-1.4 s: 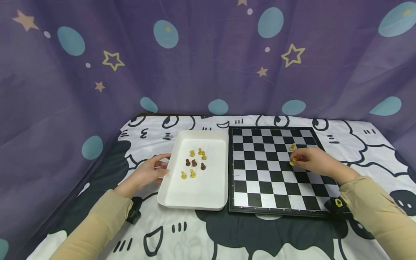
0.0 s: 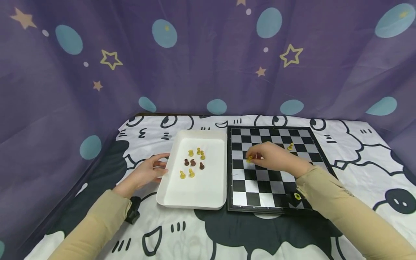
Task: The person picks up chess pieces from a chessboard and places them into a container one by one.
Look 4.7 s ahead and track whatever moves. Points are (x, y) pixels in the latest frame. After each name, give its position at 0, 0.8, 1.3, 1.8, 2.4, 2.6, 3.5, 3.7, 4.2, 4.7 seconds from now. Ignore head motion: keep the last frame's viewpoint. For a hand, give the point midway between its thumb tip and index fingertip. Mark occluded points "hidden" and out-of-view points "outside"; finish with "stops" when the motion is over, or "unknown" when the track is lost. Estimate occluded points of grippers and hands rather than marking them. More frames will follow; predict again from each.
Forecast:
yellow chess pawn: (250, 159) (207, 172) (205, 177) stops
right hand: (244, 161) (202, 175) (201, 179) (200, 180) (199, 178) (200, 175) (204, 173) (208, 178) (226, 183) (249, 176)

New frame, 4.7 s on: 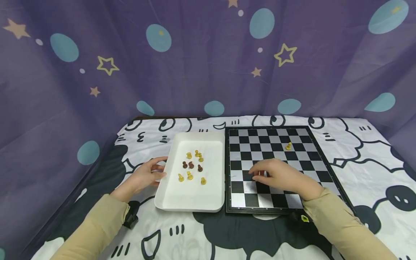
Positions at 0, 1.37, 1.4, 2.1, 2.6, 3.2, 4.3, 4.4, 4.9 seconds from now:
yellow chess pawn: (288, 147) (288, 147) (288, 147) (288, 147) (288, 146) (284, 139) (233, 142) (226, 144) (214, 158)
right hand: (247, 177) (283, 144) (283, 144) (284, 145) (284, 145) (279, 140) (227, 143) (220, 146) (208, 161)

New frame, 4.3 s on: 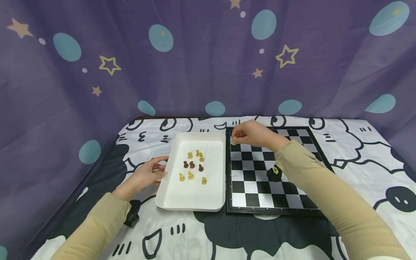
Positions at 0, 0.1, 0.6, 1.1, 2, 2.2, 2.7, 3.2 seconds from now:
yellow chess pawn: (234, 142) (227, 144) (216, 158) (212, 166) (212, 170) stops
right hand: (228, 143) (221, 146) (209, 161) (208, 168) (209, 172) (208, 172) (207, 170) (215, 167)

